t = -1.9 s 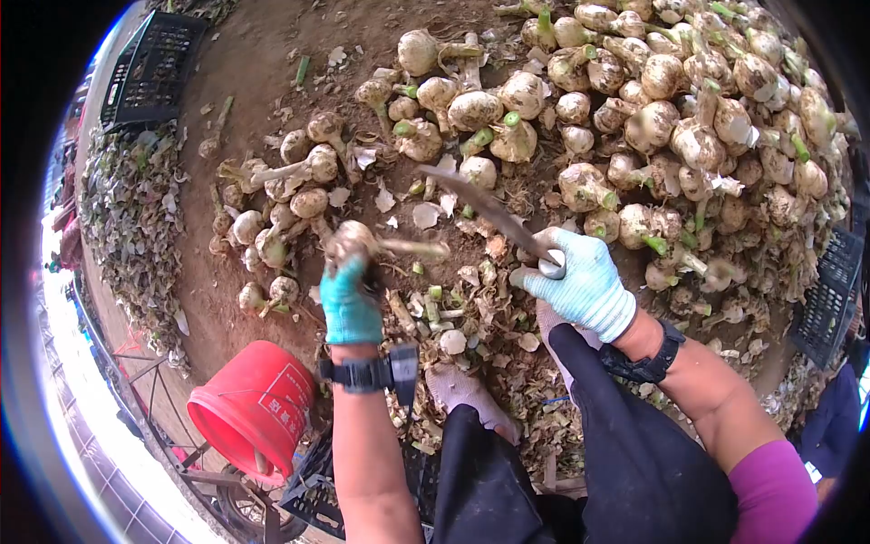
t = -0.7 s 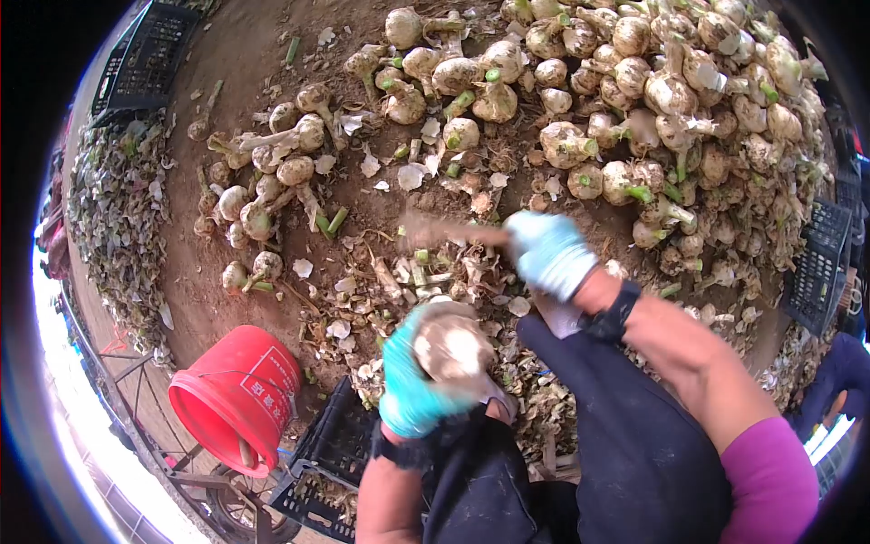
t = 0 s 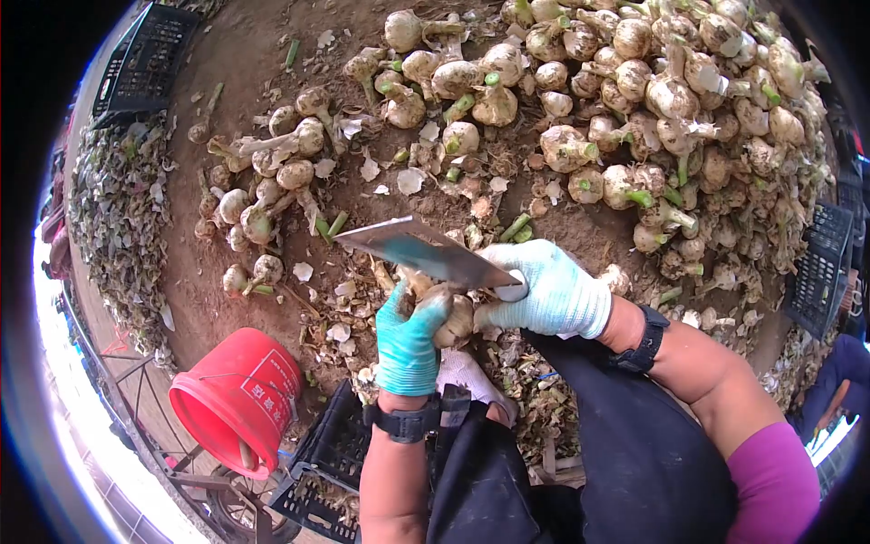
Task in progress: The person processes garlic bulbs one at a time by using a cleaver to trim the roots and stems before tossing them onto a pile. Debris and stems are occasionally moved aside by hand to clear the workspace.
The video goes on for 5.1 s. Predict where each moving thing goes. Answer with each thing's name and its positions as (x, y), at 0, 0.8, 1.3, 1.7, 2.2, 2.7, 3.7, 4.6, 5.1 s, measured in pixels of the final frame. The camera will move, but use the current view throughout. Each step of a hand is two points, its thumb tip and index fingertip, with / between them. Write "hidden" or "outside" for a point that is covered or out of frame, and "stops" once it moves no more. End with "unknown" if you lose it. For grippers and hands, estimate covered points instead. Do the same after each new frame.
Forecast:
steel cleaver: (424, 253) (540, 149) (584, 155) (583, 177) (511, 194) (520, 172) (603, 184) (557, 173) (423, 330)
small round garlic bulb: (461, 139) (461, 139) (524, 72) (527, 114) stops
dirty garlic bulb: (404, 107) (404, 107) (411, 134) (417, 159) (426, 196) (430, 212) hidden hidden hidden
large oval garlic bulb: (455, 79) (455, 79) (455, 79) (455, 79) (455, 79) (455, 79) (455, 79) (459, 96) (420, 293)
bunch of garlic peels and stem scraps: (473, 244) (473, 244) (473, 244) (473, 244) (473, 244) (473, 244) (366, 309) (342, 333) (325, 350)
left hand: (430, 289)/(440, 270) (449, 129)/(431, 125) (507, 80)/(480, 44) (415, 96)/(409, 69) (439, 220)/(413, 180) (459, 255)/(426, 203) (409, 356)/(405, 314) (434, 124)/(449, 70) (451, 341)/(410, 284)
right hand: (476, 311)/(467, 276) (543, 223)/(551, 203) (560, 214)/(565, 200) (570, 220)/(580, 199) (550, 238)/(557, 219) (543, 242)/(549, 230) (591, 249)/(604, 244) (561, 228)/(568, 211) (485, 307)/(463, 293)

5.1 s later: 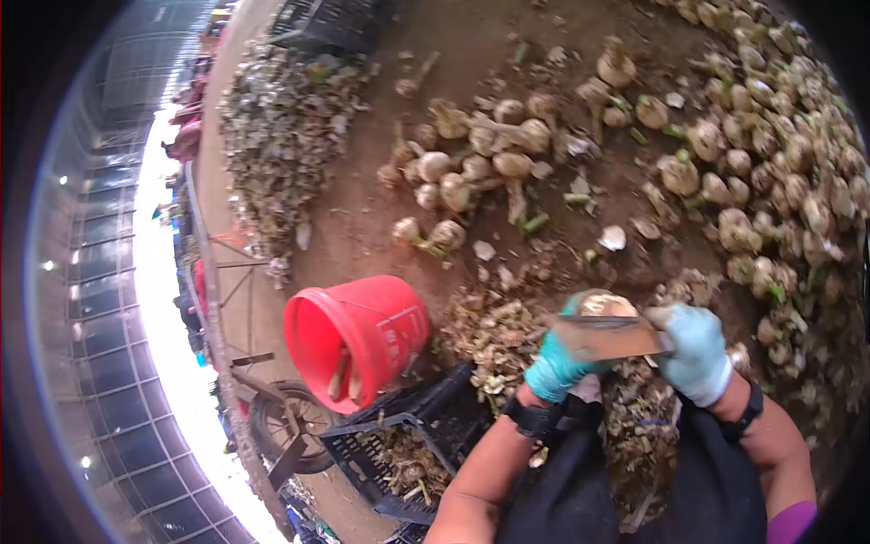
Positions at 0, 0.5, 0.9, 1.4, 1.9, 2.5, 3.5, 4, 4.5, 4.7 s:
steel cleaver: (608, 337) (552, 380) (586, 310) (624, 256) (663, 254) (693, 223) (640, 241) (603, 270) (671, 218) (673, 233)
large oval garlic bulb: (605, 307) (572, 332) (591, 364) (605, 328) (565, 302) hidden hidden hidden hidden hidden
brownish garlic bulb with stem: (594, 92) (594, 92) (594, 92) (594, 92) (594, 92) (586, 94) (618, 341) (605, 322) (696, 260) hidden
left hand: (616, 356)/(601, 297) (577, 333)/(575, 306) (594, 348)/(603, 325) (560, 315)/(589, 288) (575, 304)/(570, 275) (608, 98)/(562, 87) (636, 369)/(635, 305) (603, 302)/(606, 286) (665, 261)/(654, 218) (675, 154)/(681, 122)
right hand: (660, 335)/(652, 318) (617, 362)/(612, 345) (643, 325)/(641, 310) (628, 346)/(628, 309) (681, 290)/(687, 275) (697, 274)/(703, 265) (673, 290)/(677, 282) (630, 323)/(630, 291) (678, 284)/(684, 280) (680, 282)/(690, 273)

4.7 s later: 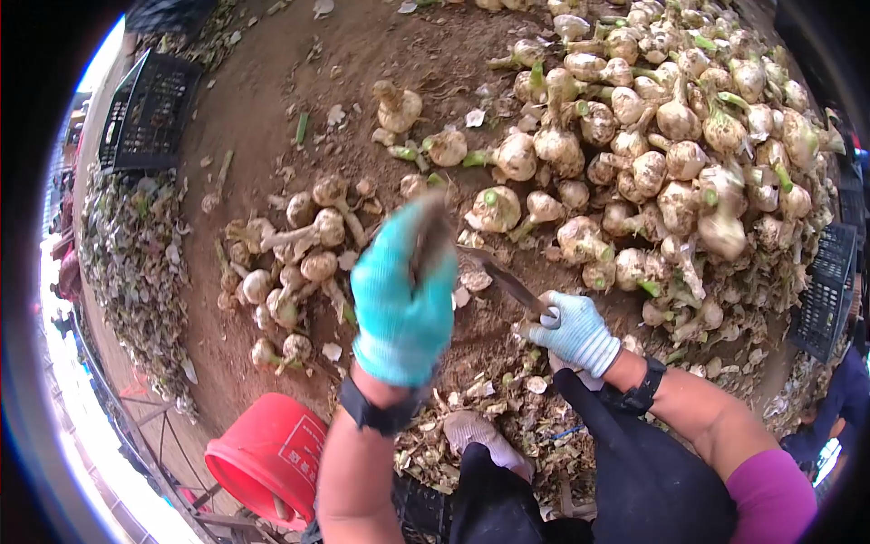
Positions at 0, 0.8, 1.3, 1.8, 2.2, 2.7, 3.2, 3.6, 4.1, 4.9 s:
steel cleaver: (503, 282) (495, 253) (448, 460) (498, 315) (446, 344) (497, 292) (501, 289) (500, 295) (514, 311) (432, 464)
large round garlic bulb: (398, 109) (400, 226) (455, 399) (483, 453) (450, 408) (414, 407) hidden hidden hidden hidden
garlic bulb with long green stem: (318, 265) (318, 265) (318, 265) (318, 265) (318, 265) (318, 265) (336, 294) (351, 315) (369, 339) (434, 419)
garlic bulb with thick dry stem: (328, 227) (328, 227) (328, 227) (328, 227) (328, 227) (328, 227) (322, 225) (349, 294) (358, 311) (358, 311)
left hand: (450, 247)/(449, 199) (424, 253)/(401, 211) (464, 403)/(440, 366) (504, 468)/(477, 421) (418, 429)/(414, 387) (430, 417)/(404, 383) (348, 261)/(315, 216) (369, 319)/(324, 286) (395, 344)/(353, 332) (437, 425)/(420, 396)
right hand: (524, 332)/(535, 314) (531, 317)/(540, 292) (520, 419)/(508, 401) (521, 347)/(525, 340) (474, 420)/(472, 392) (522, 337)/(525, 319) (517, 345)/(530, 322) (517, 350)/(531, 328) (535, 366)/(543, 342) (485, 426)/(476, 414)

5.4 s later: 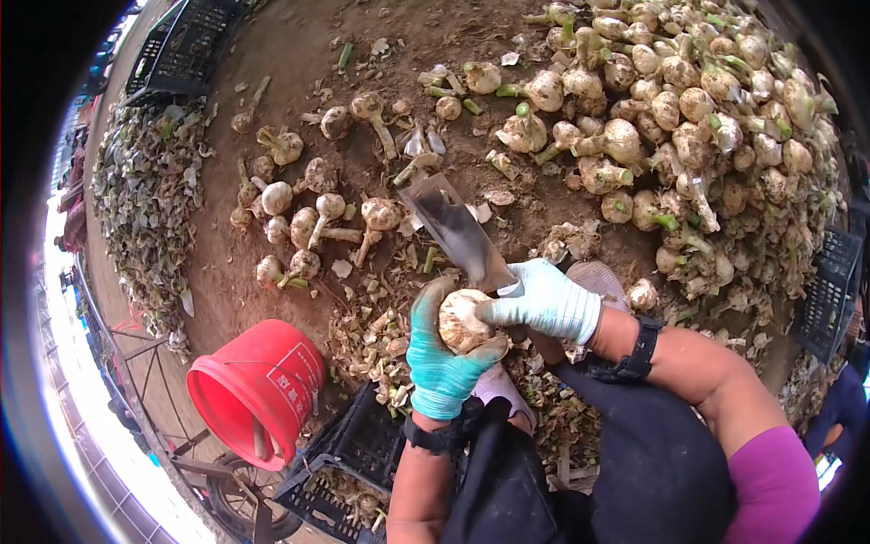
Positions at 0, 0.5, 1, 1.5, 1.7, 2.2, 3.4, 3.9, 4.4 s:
steel cleaver: (455, 231) (440, 312) (503, 186) (428, 293) (428, 345) (478, 205) (496, 187) (421, 307) (485, 212)
garlic bulb with long green stem: (465, 320) (438, 285) hidden hidden hidden hidden hidden hidden hidden
garlic bulb with thick dry stem: (381, 214) (381, 214) (381, 214) (434, 258) (440, 288) (462, 307) hidden hidden hidden
small garlic bulb with thin stem: (330, 205) (330, 205) (330, 205) (330, 205) (330, 205) (330, 205) (328, 206) (435, 267) (451, 314)
left hand: (500, 343)/(439, 284) (449, 321)/(435, 295) (412, 226)/(362, 198) (429, 265)/(412, 235) (439, 297)/(421, 264) (502, 340)/(448, 273) (346, 218)/(312, 200) (424, 279)/(422, 250) (491, 334)/(458, 285)
right hand: (482, 311)/(485, 300) (506, 290)/(495, 267) (518, 246)/(531, 227) (509, 280)/(497, 253) (510, 315)/(493, 289) (491, 285)/(499, 283) (515, 239)/(526, 223) (500, 281)/(490, 261) (509, 278)/(519, 265)

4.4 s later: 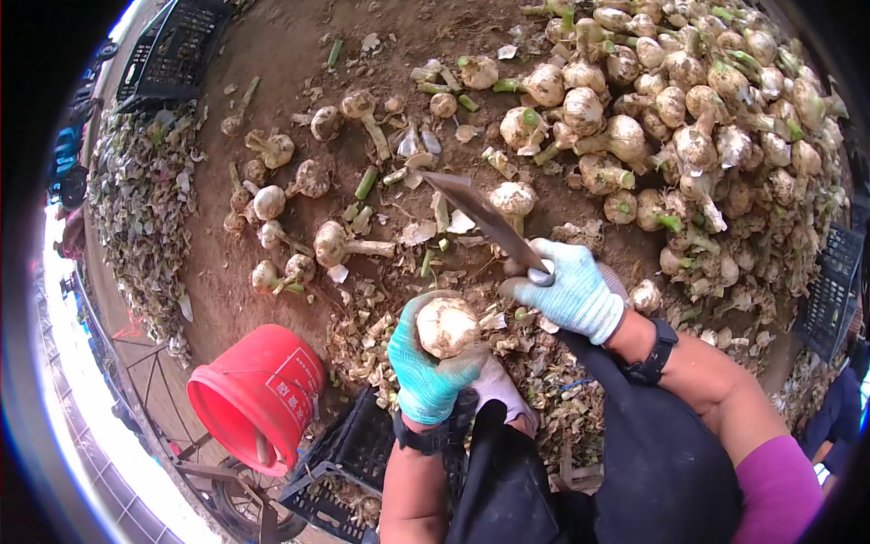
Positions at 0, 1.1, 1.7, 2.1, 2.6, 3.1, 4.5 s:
steel cleaver: (483, 218) (491, 205) (425, 286) (438, 373) (441, 286) (447, 336) (457, 204)
large garlic bulb with pale stem: (330, 243) (330, 243) (398, 259) (442, 313) (446, 327) (435, 308) hidden
left hand: (489, 348)/(454, 297) (396, 256)/(358, 228) (405, 280)/(373, 249) (441, 323)/(428, 287) (487, 343)/(432, 290) (484, 338)/(407, 295) (319, 268)/(289, 247)
right hand: (508, 287)/(518, 273) (513, 263)/(523, 245) (505, 276)/(494, 253) (509, 330)/(499, 313) (514, 293)/(514, 283) (512, 307)/(500, 289) (480, 264)/(492, 251)

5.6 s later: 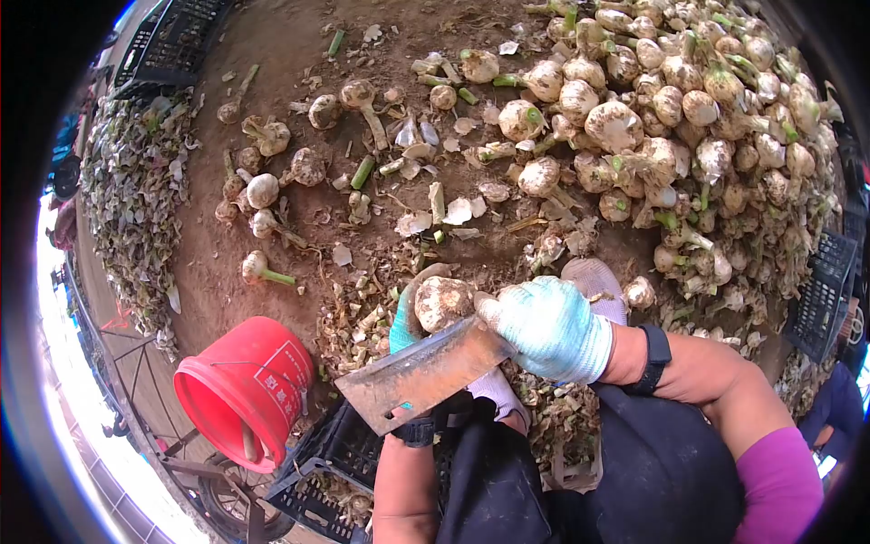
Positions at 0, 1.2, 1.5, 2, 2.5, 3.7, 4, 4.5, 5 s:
steel cleaver: (421, 374) (423, 265) (428, 309) (488, 203) (490, 175) (500, 174) (468, 196) (463, 245) (502, 181)
small dirty garlic bulb: (443, 303) (459, 316) hidden hidden hidden hidden hidden hidden hidden
small garlic bulb with green stem: (254, 267) (254, 267) (254, 267) (254, 267) (260, 261) (464, 327) (458, 298) (417, 322) hidden
left hand: (435, 311)/(427, 273) (420, 314)/(445, 283) (442, 317)/(435, 301) (395, 271)/(363, 204) (280, 256)/(254, 254) (495, 341)/(465, 286) (477, 315)/(420, 262) (419, 307)/(411, 287) (309, 180)/(279, 144)
right hand: (501, 334)/(481, 302) (483, 326)/(471, 281) (499, 299)/(488, 272) (502, 266)/(508, 246) (506, 238)/(517, 217) (526, 250)/(533, 242) (482, 300)/(485, 282) (517, 267)/(510, 245) (509, 239)/(517, 221)

